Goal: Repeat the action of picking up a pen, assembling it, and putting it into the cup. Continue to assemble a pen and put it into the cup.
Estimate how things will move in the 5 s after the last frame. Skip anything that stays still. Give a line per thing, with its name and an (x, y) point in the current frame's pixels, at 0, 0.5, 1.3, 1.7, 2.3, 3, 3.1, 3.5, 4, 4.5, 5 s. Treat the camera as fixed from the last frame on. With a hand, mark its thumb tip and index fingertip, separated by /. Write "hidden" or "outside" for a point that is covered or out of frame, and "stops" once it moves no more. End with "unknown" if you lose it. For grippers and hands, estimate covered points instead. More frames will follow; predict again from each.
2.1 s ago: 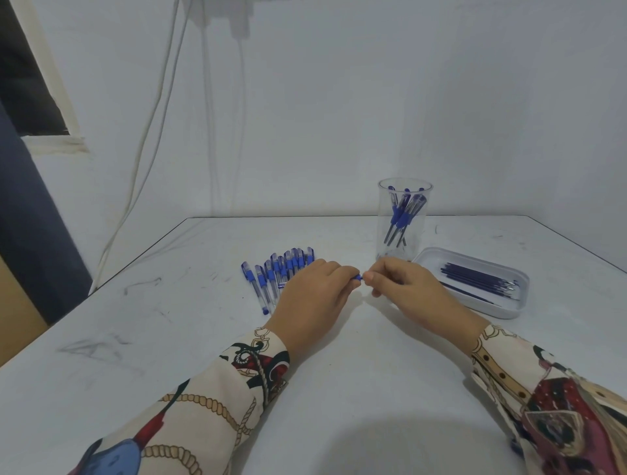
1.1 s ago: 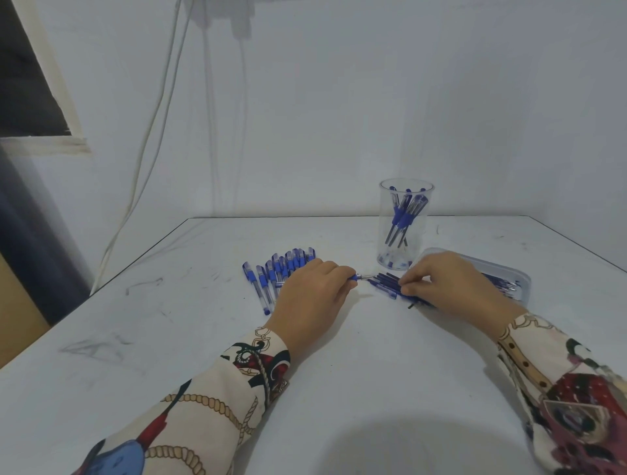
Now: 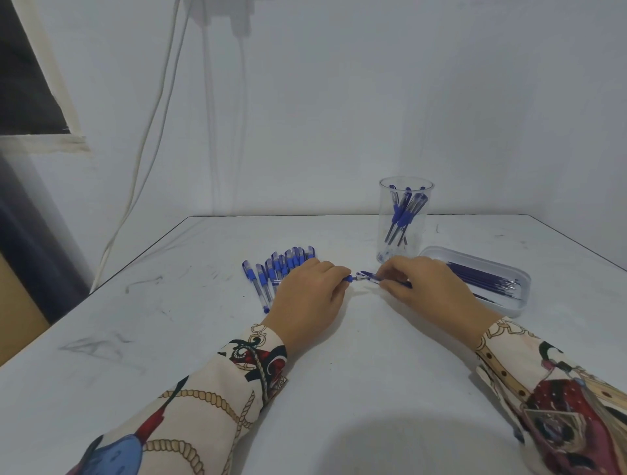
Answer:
blue-grip clear pen: (331, 280) (331, 280) (335, 282) (336, 279) (352, 262) (416, 176) (409, 185) (403, 209) hidden hidden hidden
clear pen cap with blue clip: (377, 281) (375, 278) (369, 280) (370, 279) (379, 256) (433, 150) (423, 162) (408, 193) hidden hidden hidden
left hand: (344, 279)/(347, 273) (345, 279)/(347, 274) (355, 279)/(352, 260) (355, 277)/(353, 265) (364, 268)/(354, 252) (405, 227)/(378, 197) (408, 226)/(383, 197) (406, 225)/(381, 196) (319, 243)/(318, 243) (315, 256)/(306, 261) (324, 258)/(314, 261)
right hand: (380, 278)/(375, 271) (382, 277)/(374, 271) (373, 282)/(364, 275) (373, 284)/(364, 278) (383, 260)/(382, 247) (443, 141)/(437, 132) (428, 152)/(422, 145) (408, 173)/(403, 187) (394, 232)/(386, 234) (384, 270)/(377, 274) (384, 274)/(377, 277)

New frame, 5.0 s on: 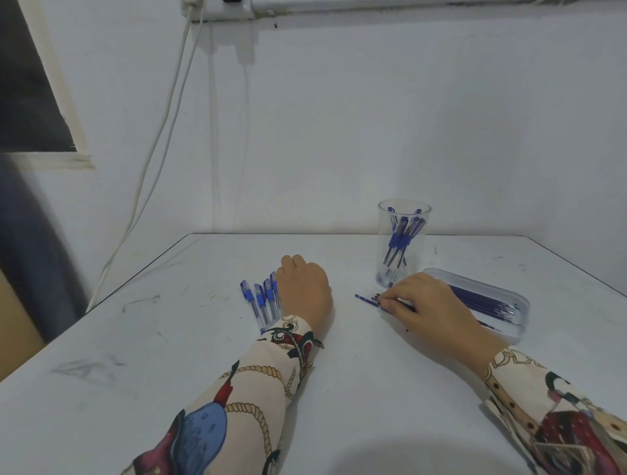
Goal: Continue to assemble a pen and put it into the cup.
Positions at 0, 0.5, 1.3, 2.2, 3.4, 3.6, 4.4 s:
blue-grip clear pen: hidden (324, 280) (330, 306) (308, 305) (326, 304) stops
clear pen cap with blue clip: hidden (327, 267) (367, 305) (375, 316) (384, 324) stops
left hand: (322, 279)/(312, 283) (316, 271)/(312, 282) (356, 310)/(359, 301) (357, 300)/(349, 287) (347, 301)/(351, 298) (350, 302)/(354, 299) (354, 306)/(354, 304)
right hand: (382, 298)/(375, 301) (383, 300)/(375, 301) (369, 306)/(361, 302) (386, 314)/(382, 317) (372, 309)/(365, 304) (368, 305)/(374, 320) (364, 312)/(369, 308)

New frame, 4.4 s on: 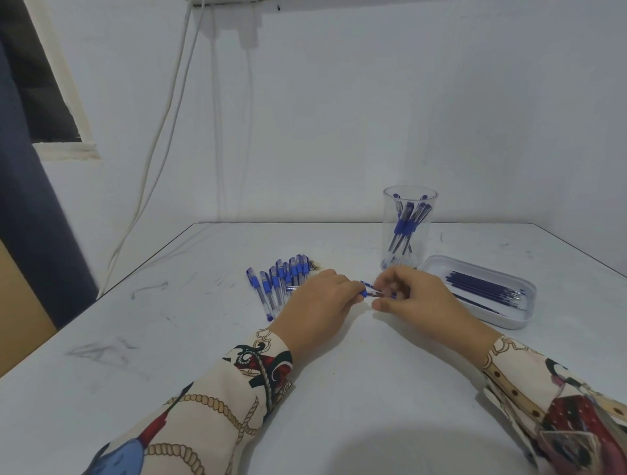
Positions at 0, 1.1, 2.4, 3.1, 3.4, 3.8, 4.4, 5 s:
blue-grip clear pen: (335, 291) (328, 287) (328, 290) (303, 285) (305, 285) (306, 286) (315, 288) (314, 288)
small clear pen tip cone: (375, 294) (384, 284) hidden (384, 298) stops
thin blue ink refill: hidden (368, 287) (369, 290) (406, 282) (412, 291) stops
thin blue ink refill: hidden hidden hidden hidden hidden hidden (480, 290) (438, 260)
left hand: (360, 291)/(359, 289) (353, 285)/(352, 287) (355, 289)/(358, 285) (330, 277)/(332, 279) (333, 277)/(336, 279) (334, 280)/(337, 280) (346, 285)/(348, 285) (344, 283)/(349, 278)
right hand: (369, 297)/(374, 292) (388, 280)/(386, 277) (369, 290)/(363, 282) (428, 284)/(419, 282) (423, 290)/(412, 285) (421, 290)/(412, 288) (474, 298)/(476, 298) (447, 260)/(433, 255)

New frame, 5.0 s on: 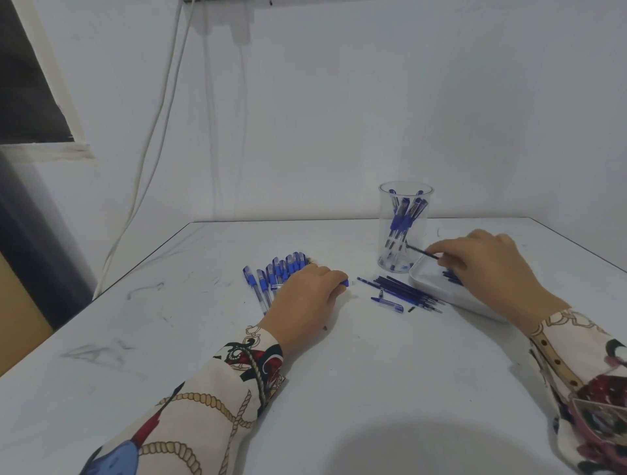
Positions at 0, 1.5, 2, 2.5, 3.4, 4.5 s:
blue-grip clear pen: (311, 285) (313, 284) (322, 285) stops
small clear pen tip cone: (381, 294) (381, 294) (381, 294) (381, 294) (377, 287) (368, 276)
thin blue ink refill: (434, 256) (401, 271) (375, 281) (371, 284) (360, 282) hidden
left hand: (340, 280)/(346, 275) (341, 278)/(351, 265) (351, 282)/(354, 271) (355, 285)/(356, 279) (347, 282)/(349, 276) (352, 280)/(352, 274)
right hand: (444, 255)/(429, 250) (415, 273)/(400, 271) (395, 276)/(384, 267) (380, 287)/(381, 283) (378, 278)/(372, 281) (371, 275)/(369, 271)

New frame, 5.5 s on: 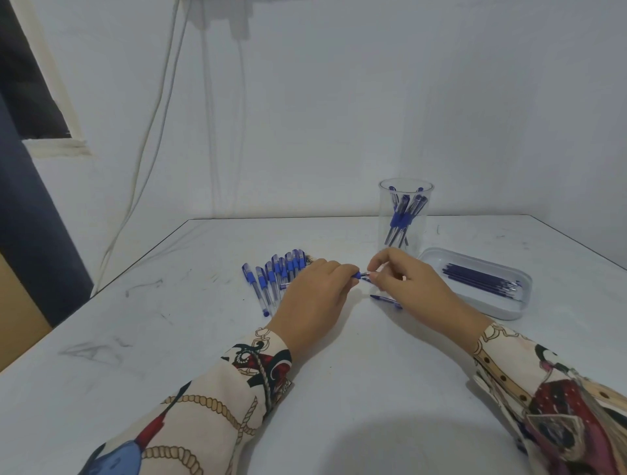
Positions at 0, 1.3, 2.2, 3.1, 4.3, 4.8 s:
blue-grip clear pen: (327, 281) (321, 283) (323, 285) (328, 276) (402, 213) (399, 221)
clear pen cap with blue clip: (387, 301) (383, 295) (364, 289) (365, 274) (407, 183) (404, 194)
left hand: (355, 276)/(353, 273) (347, 282)/(350, 277) (376, 297)/(350, 287) (359, 274)/(341, 278) (405, 234)/(379, 208) (358, 226)/(349, 214)
right hand: (370, 269)/(368, 274) (381, 291)/(381, 289) (374, 296)/(365, 269) (371, 277)/(368, 272) (417, 172)/(407, 172) (414, 172)/(413, 166)

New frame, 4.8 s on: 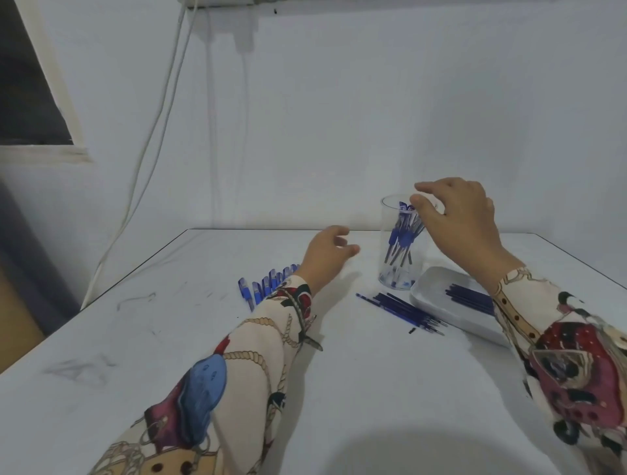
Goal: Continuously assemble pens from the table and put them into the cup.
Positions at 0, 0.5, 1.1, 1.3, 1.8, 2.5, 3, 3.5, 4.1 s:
blue-grip clear pen: hidden hidden (338, 301) (333, 308) (328, 318) (301, 313) (312, 311) (322, 313) (325, 314)
clear pen cap with blue clip: hidden hidden (375, 297) (370, 304) (372, 319) (396, 317) (399, 316) hidden hidden
small clear pen tip cone: hidden hidden hidden hidden hidden hidden (349, 310) (364, 315) (370, 315)
left hand: (358, 243)/(349, 231) (301, 279)/(295, 281) (323, 301)/(344, 288) (357, 310)/(361, 294) (366, 319)/(350, 321) (343, 302)/(337, 305) (334, 306)/(339, 306) (352, 311)/(361, 306) (350, 308)/(361, 303)
right hand: (417, 191)/(416, 184) (372, 305)/(363, 307) (383, 300)/(375, 274) (376, 304)/(366, 296) (370, 316)/(359, 315) (390, 315)/(385, 309) (387, 313)/(380, 305) (361, 316)/(359, 314) (363, 315)/(362, 306)

